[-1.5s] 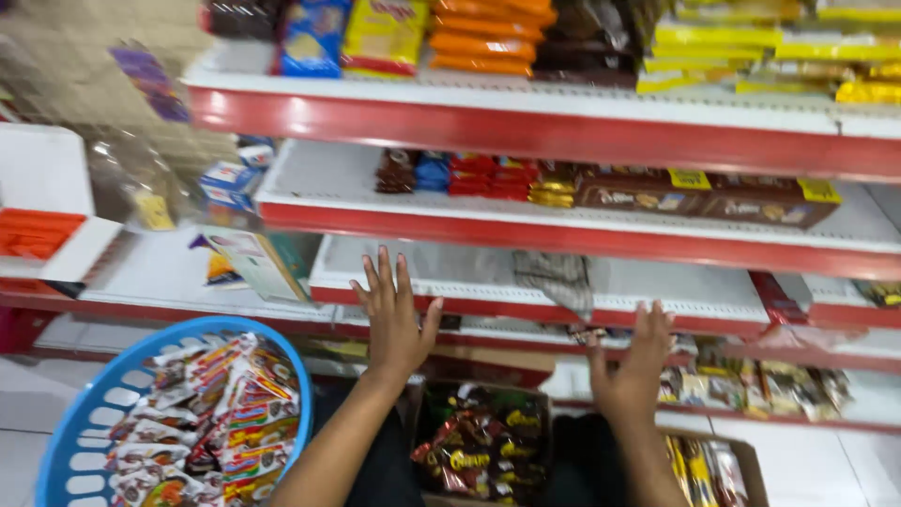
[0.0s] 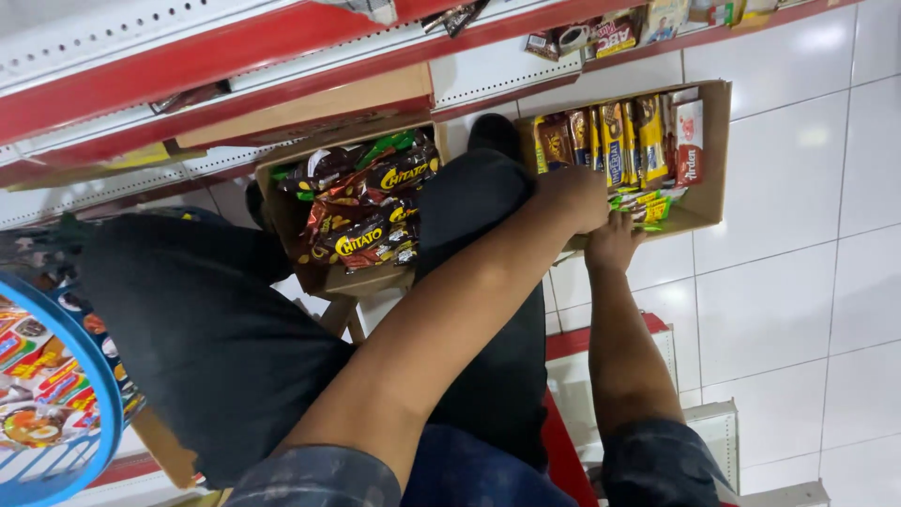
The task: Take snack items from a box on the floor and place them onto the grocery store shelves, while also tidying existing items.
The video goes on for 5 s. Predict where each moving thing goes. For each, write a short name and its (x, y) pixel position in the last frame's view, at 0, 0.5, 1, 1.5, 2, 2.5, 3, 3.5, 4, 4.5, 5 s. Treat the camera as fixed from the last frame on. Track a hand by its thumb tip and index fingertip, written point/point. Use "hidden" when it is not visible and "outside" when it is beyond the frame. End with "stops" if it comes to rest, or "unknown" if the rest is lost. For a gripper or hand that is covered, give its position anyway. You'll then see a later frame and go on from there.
checkered cleaning cloth: (369, 8) (369, 8) outside (386, 102) (381, 189) (307, 166) (357, 229) (240, 234) outside outside outside
green Sari Gandum biscuit pack: (631, 201) (654, 215) (226, 282) (210, 235) (233, 222) (295, 254) (250, 231) (222, 219) (237, 223) (206, 204) (48, 121)
left hand: (597, 209)/(591, 201) (599, 246)/(586, 197) (232, 290)/(222, 221) (225, 235)/(211, 191) (267, 238)/(247, 184) (249, 224)/(288, 196) (220, 205)/(217, 165) (137, 225)/(233, 173) (193, 206)/(200, 152) (202, 207)/(186, 165) (88, 56)/(130, 57)
right hand: (595, 225)/(603, 207) (677, 224)/(676, 199) outside (268, 125)/(273, 102) (310, 249)/(322, 217) (288, 249)/(208, 220) (325, 293)/(292, 261) (232, 304)/(160, 276) (203, 101)/(128, 25) (180, 202)/(203, 130) (132, 182)/(138, 130)

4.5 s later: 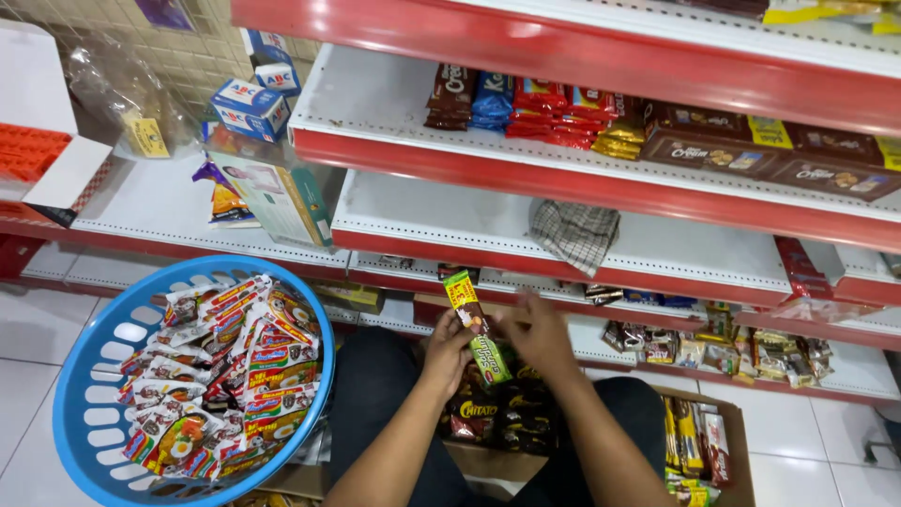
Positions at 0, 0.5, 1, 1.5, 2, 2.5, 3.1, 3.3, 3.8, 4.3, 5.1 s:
green Sari Gandum biscuit pack: (476, 328) (496, 264) (448, 253) (386, 131) (406, 92) (407, 92) (414, 90) (415, 92) (414, 89) (406, 93) hidden
left hand: (478, 328)/(470, 307) (456, 249)/(468, 256) (418, 250)/(455, 256) (400, 152)/(389, 133) (401, 75)/(386, 69) (397, 90)/(396, 65) (406, 89)/(401, 60) (408, 91)/(404, 62) (404, 82)/(395, 68) (398, 129)/(379, 97) (686, 407)/(681, 406)
right hand: (501, 316)/(519, 293) (509, 296)/(509, 281) (465, 261)/(462, 251) (498, 204)/(518, 173) (485, 217)/(526, 166) (494, 211)/(525, 165) (501, 210)/(527, 163) (501, 210)/(527, 163) (502, 211)/(527, 164) (510, 233)/(526, 181) (678, 477)/(672, 478)

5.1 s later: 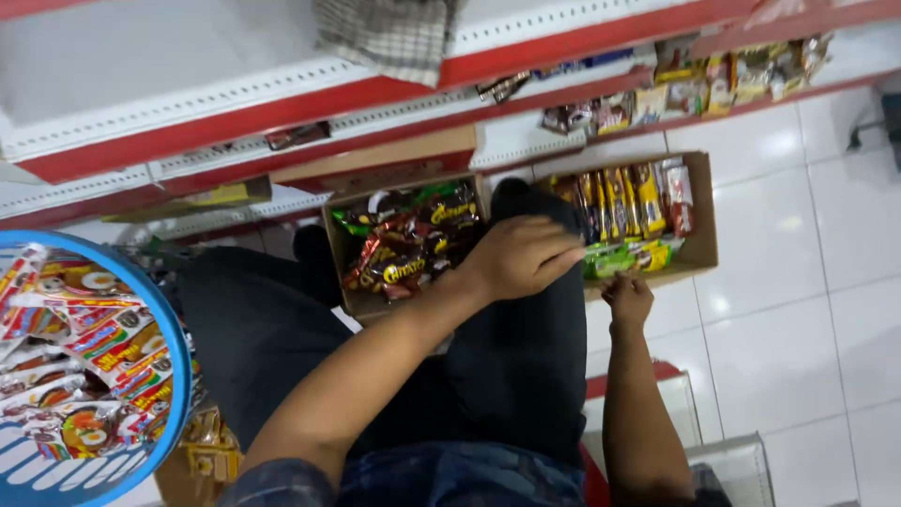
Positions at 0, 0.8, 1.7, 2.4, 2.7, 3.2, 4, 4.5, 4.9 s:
checkered cleaning cloth: (387, 34) (387, 34) (387, 34) (364, 97) (307, 225) (369, 268) (319, 298) (357, 18) (344, 26)
green Sari Gandum biscuit pack: hidden (648, 247) (513, 161) (332, 252) (372, 263) (341, 253) (300, 247) (318, 250) (326, 234)
left hand: (579, 257)/(577, 253) (619, 264)/(610, 260) (529, 220)/(526, 172) (337, 257)/(342, 208) (358, 248)/(379, 224) (336, 232)/(325, 197) (277, 227)/(301, 192) (327, 252)/(321, 210) (333, 244)/(332, 226)
right hand: (621, 271)/(616, 273) (582, 292)/(600, 278) (515, 276)/(533, 246) (375, 114)/(375, 71) (352, 241)/(311, 216) (396, 273)/(376, 244) (348, 289)/(327, 261) (362, 59)/(360, 48) (343, 260)/(349, 239)

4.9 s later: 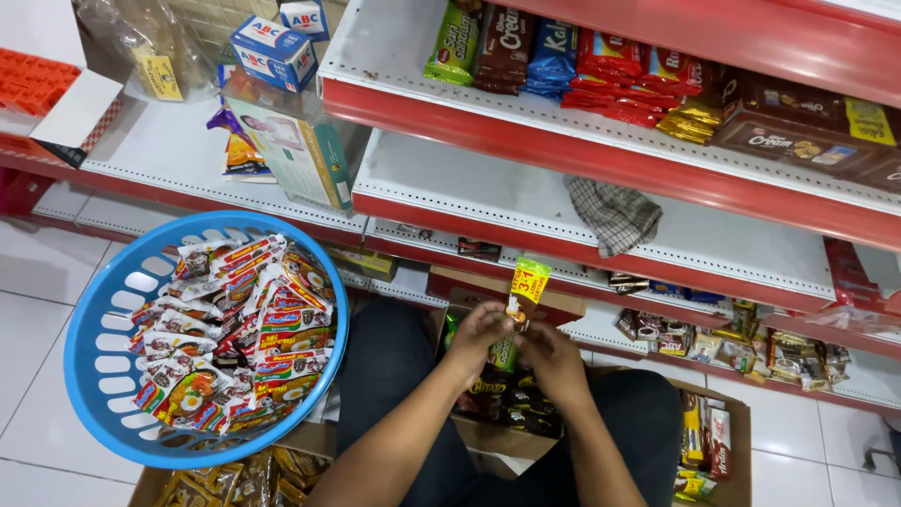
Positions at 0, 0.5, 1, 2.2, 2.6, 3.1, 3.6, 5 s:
green Sari Gandum biscuit pack: (518, 313) (497, 273) (401, 61) (416, 36) (415, 52) stops
left hand: (510, 323)/(508, 311) (493, 322)/(489, 293) (413, 87)/(398, 54) (396, 43)/(396, 32) (392, 43)/(380, 12) (434, 154)/(381, 104) (623, 367)/(636, 364) (716, 448)/(682, 421)
right hand: (520, 336)/(522, 324) (536, 293)/(537, 265) (627, 225)/(679, 158) (625, 230)/(675, 159) (625, 229)/(673, 158) (625, 241)/(670, 175) (708, 451)/(731, 444) (708, 451)/(722, 457)

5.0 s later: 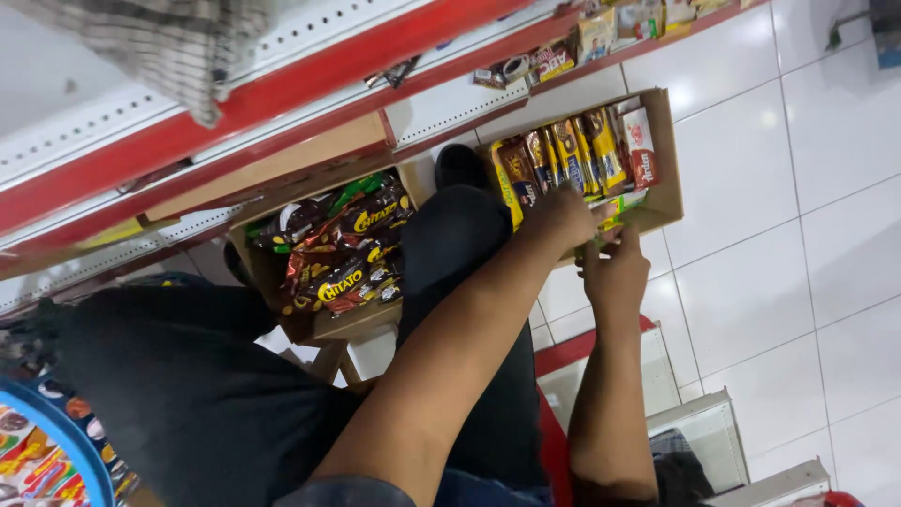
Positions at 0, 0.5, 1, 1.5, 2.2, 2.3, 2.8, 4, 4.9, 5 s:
checkered cleaning cloth: (155, 45) (155, 45) (105, 6) (185, 293) (111, 266) (107, 310) (269, 401) outside (75, 282) (74, 279)
green Sari Gandum biscuit pack: (608, 211) (337, 259) (219, 309) (275, 283) (241, 314) (240, 307) (182, 295) outside outside outside
left hand: (608, 208)/(569, 190) (348, 332)/(349, 240) (200, 322)/(204, 264) (173, 282)/(245, 243) (142, 300)/(230, 245) (115, 312)/(218, 247) (129, 302)/(126, 250) outside unknown
right hand: (585, 239)/(603, 236) (393, 289)/(400, 276) (102, 56)/outside (221, 320)/(162, 302) (126, 307)/(87, 270) (127, 327)/(67, 310) (236, 423)/(217, 396) outside outside outside

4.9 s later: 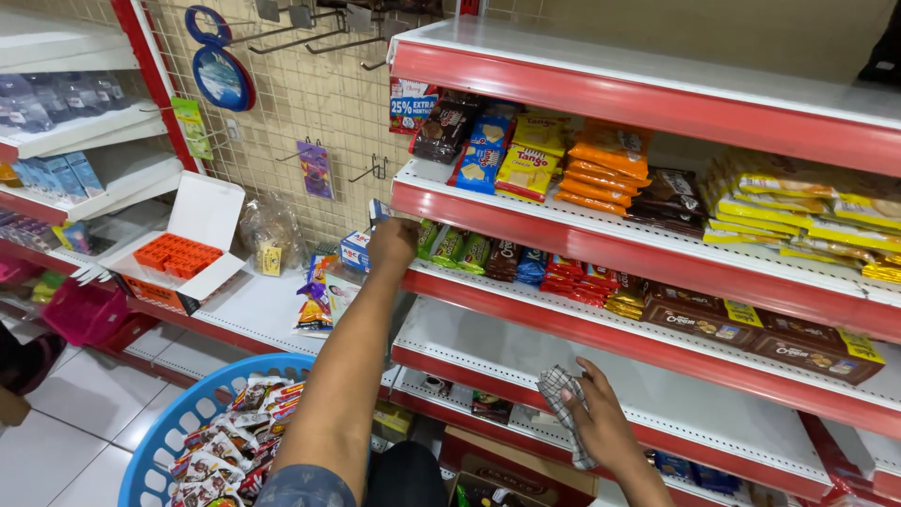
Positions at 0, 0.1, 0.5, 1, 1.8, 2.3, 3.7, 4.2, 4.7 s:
checkered cleaning cloth: (565, 406) (565, 405) (559, 404) (590, 415) outside outside (601, 501) (551, 429) (569, 506)
green Sari Gandum biscuit pack: hidden hidden hidden hidden hidden outside (574, 477) (543, 499) (509, 481)
left hand: (417, 229)/(418, 226) (419, 229)/(419, 227) (420, 231)/(422, 228) (404, 228)/(404, 224) outside outside outside/(600, 484) (535, 466)/(546, 450) (512, 451)/(507, 434)
right hand: (566, 392)/(569, 382) (566, 390)/(570, 380) (560, 390)/(562, 380) (596, 398)/(596, 392) outside outside outside/(594, 498) (570, 466)/(567, 430) outside/(590, 491)

